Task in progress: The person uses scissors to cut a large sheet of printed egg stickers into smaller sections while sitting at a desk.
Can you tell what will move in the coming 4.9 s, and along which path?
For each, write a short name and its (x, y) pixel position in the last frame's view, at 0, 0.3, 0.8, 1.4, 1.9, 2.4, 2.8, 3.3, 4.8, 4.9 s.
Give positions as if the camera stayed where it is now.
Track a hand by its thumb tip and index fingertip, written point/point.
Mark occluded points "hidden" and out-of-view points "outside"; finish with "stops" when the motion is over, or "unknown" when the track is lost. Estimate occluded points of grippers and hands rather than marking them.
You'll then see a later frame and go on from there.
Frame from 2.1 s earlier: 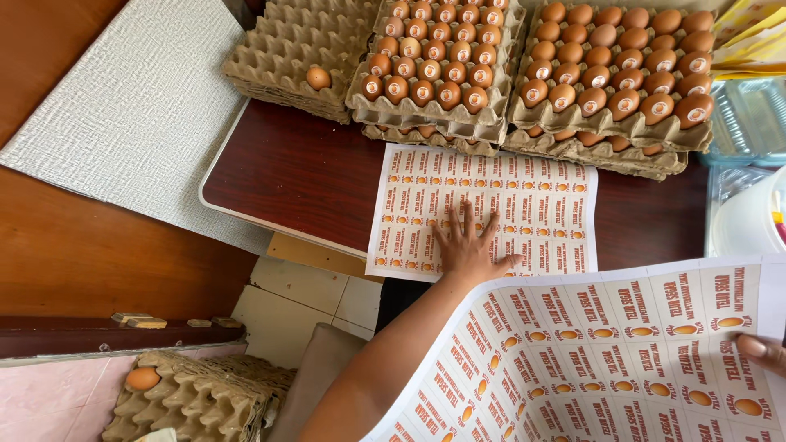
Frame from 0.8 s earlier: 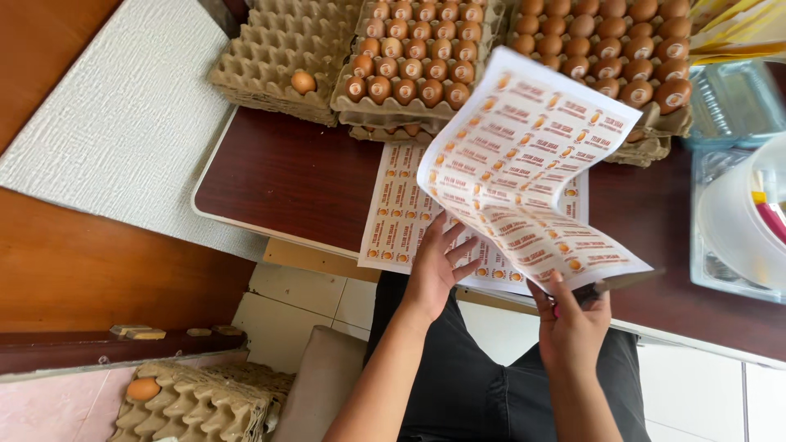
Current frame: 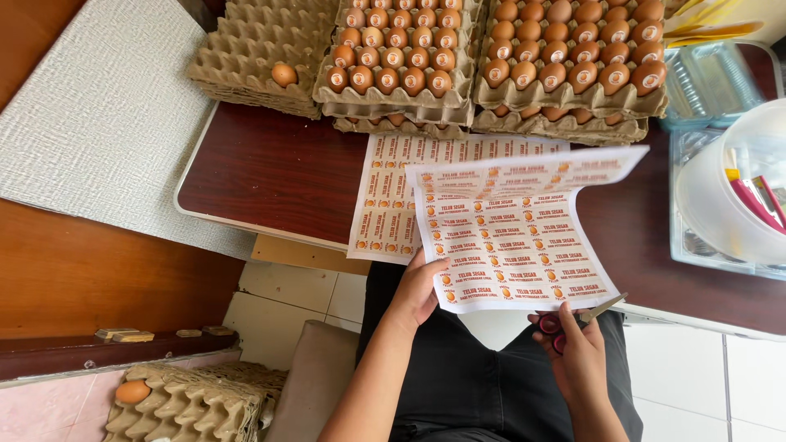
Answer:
printed egg sticker sheet: (510, 221) (509, 245) (501, 224) (491, 256) (496, 233) (489, 233) (493, 234) (457, 156) (437, 198) (442, 200)
printed egg sticker sheet: (448, 184) (448, 184) (448, 184) (448, 184) (448, 184) (448, 184) (448, 184) (448, 184) (405, 240) (406, 247)
scissors with black and pink handles: (580, 319) (585, 317) (592, 330) (587, 371) (578, 337) (560, 344) (579, 366) (582, 369) (547, 206) (554, 239)
left hand: (449, 259)/(450, 236) (446, 239)/(396, 200) (425, 189)/(398, 167) (472, 218)/(468, 187) (489, 203)/(480, 168) (497, 221)/(491, 193) (474, 332)/(463, 336) (450, 188)/(400, 153) (475, 280)/(467, 264) (473, 281)/(466, 257)
right hand: (564, 303)/(564, 296) (561, 310)/(562, 300) (566, 321)/(567, 310) (560, 366)/(562, 353) (551, 330)/(552, 317) (530, 338)/(533, 328) (550, 367)/(565, 366) (551, 360)/(558, 360) (523, 212)/(530, 215) (530, 241)/(536, 246)

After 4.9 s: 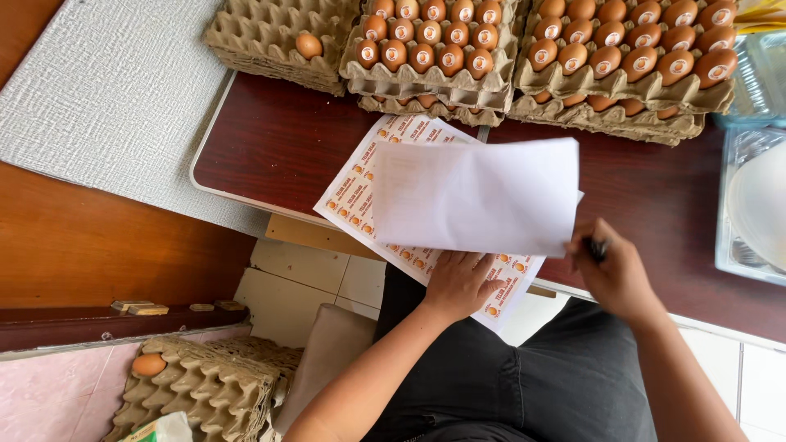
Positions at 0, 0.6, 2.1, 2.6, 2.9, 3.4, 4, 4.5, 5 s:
printed egg sticker sheet: (476, 196) (539, 231) (530, 247) (535, 252) (549, 241) stops
printed egg sticker sheet: (440, 246) (482, 223) (504, 212) stops
scissors with black and pink handles: (597, 247) (625, 338) (633, 325) (645, 373) (641, 413) (646, 412) (655, 427) (660, 425) (656, 415)
left hand: (503, 283)/(496, 257) (519, 238)/(519, 225) (535, 323)/(513, 262) (532, 368)/(541, 292) (567, 361)/(565, 285) (575, 370)/(591, 303) (583, 354)/(575, 311) (576, 343)/(566, 279) (572, 344)/(564, 275)
right hand: (570, 247)/(577, 253) (603, 324)/(596, 320) (628, 313)/(622, 309) (621, 383)/(619, 390) (623, 440)/(631, 415) (644, 441)/(677, 441) (646, 435)/outside outside outside

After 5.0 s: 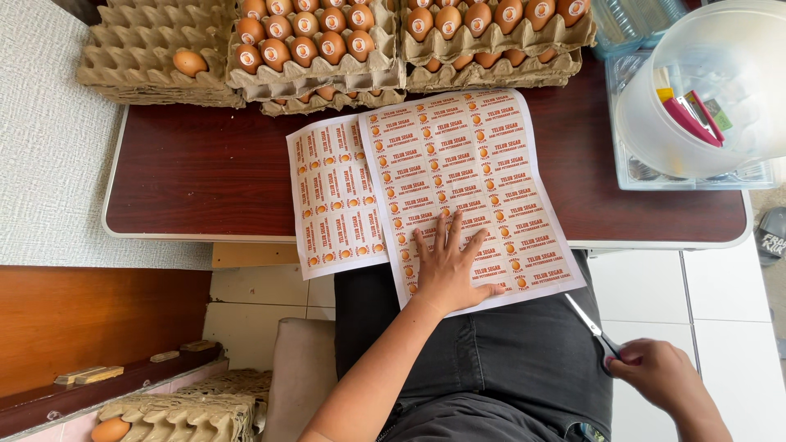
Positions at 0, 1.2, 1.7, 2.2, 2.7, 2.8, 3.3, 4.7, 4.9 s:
scissors with black and pink handles: (598, 334) (570, 369) (525, 329) (517, 319) (509, 312) (510, 311) (508, 312) (507, 305) (506, 302)
left hand: (504, 291)/(485, 228) (491, 296)/(516, 262) (497, 272)/(504, 277) (481, 275)/(493, 283) (486, 281)/(495, 290) (488, 282)/(495, 290) (491, 282)/(494, 292) (490, 277)/(495, 283) (496, 285)/(486, 294)
right hand: (608, 362)/(628, 368) (560, 391)/(580, 410) (517, 350)/(532, 368) (508, 341)/(523, 357) (505, 333)/(509, 351) (505, 332)/(509, 350) (505, 333)/(507, 351) (500, 327)/(511, 341) (500, 326)/(509, 338)

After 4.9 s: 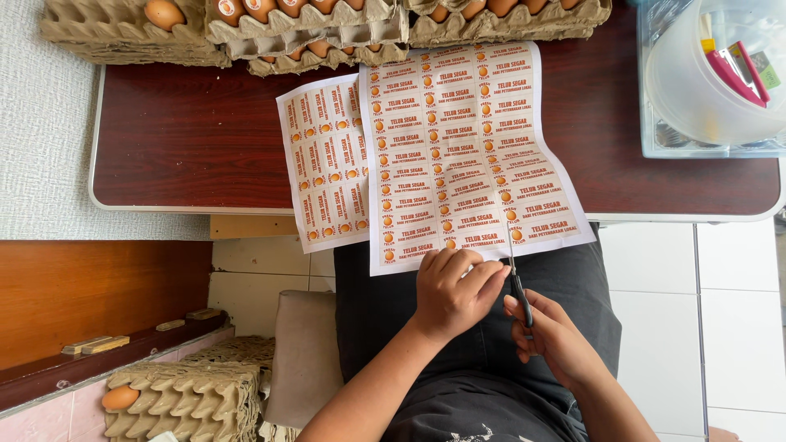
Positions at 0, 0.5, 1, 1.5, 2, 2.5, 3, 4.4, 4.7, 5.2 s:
printed egg sticker sheet: (464, 157) (464, 157) (462, 143) (463, 149) (448, 127) (432, 146) (401, 141) (411, 136) (406, 137) (394, 157)
scissors with black and pink handles: (515, 279) (509, 274) (508, 270) (499, 275) (498, 268) (490, 282) (483, 284) (477, 275) stops
left hand: (505, 263)/(495, 273) (475, 233)/(480, 229) (482, 228)/(467, 201) (488, 235)/(464, 200) (483, 232)/(457, 196) (473, 249)/(450, 214) (467, 249)/(446, 219) (463, 245)/(446, 222) (462, 245)/(444, 221) (461, 247)/(440, 220)
right hand: (507, 303)/(517, 316) (500, 298)/(514, 311) (497, 299)/(488, 307) (490, 306)/(479, 309) (488, 301)/(481, 305) (480, 314)/(473, 314) (476, 321)/(469, 317) (469, 312)/(461, 310) stops

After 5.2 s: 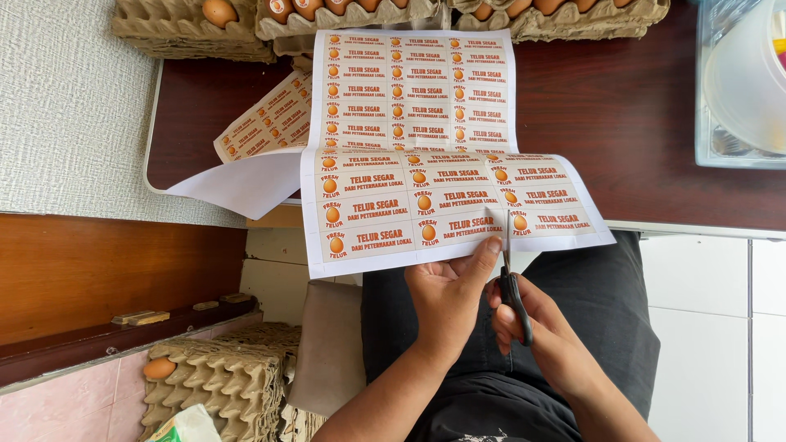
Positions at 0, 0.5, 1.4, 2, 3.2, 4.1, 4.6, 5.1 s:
printed egg sticker sheet: (432, 152) (440, 159) (457, 165) stops
left hand: (495, 245)/(475, 217) (491, 240)/(468, 207) (474, 225)/(449, 194) (476, 227)/(461, 195) stops

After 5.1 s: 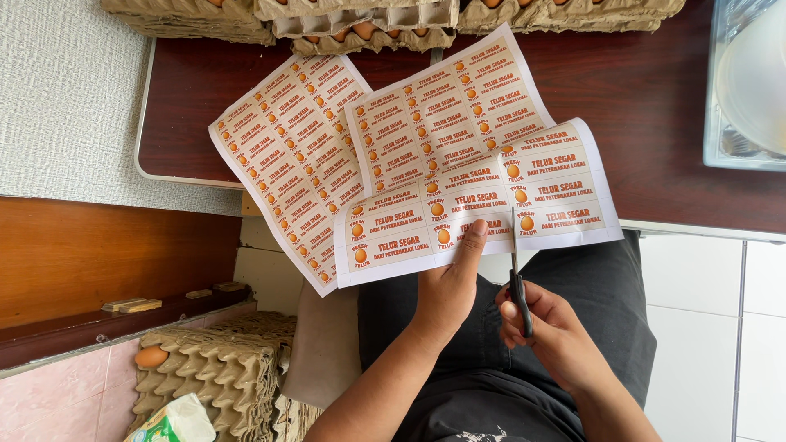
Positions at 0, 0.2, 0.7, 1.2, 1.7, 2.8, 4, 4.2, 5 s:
left hand: (480, 226)/(468, 194) (479, 225)/(468, 194) (478, 224)/(468, 198) (466, 217)/(445, 183) (480, 229)/(464, 194) (478, 233)/(467, 198) stops
right hand: (503, 308)/(500, 314) (502, 307)/(503, 317) (501, 308)/(504, 318) (501, 305)/(497, 311) (511, 293)/(504, 297) (506, 297)/(503, 313) stops

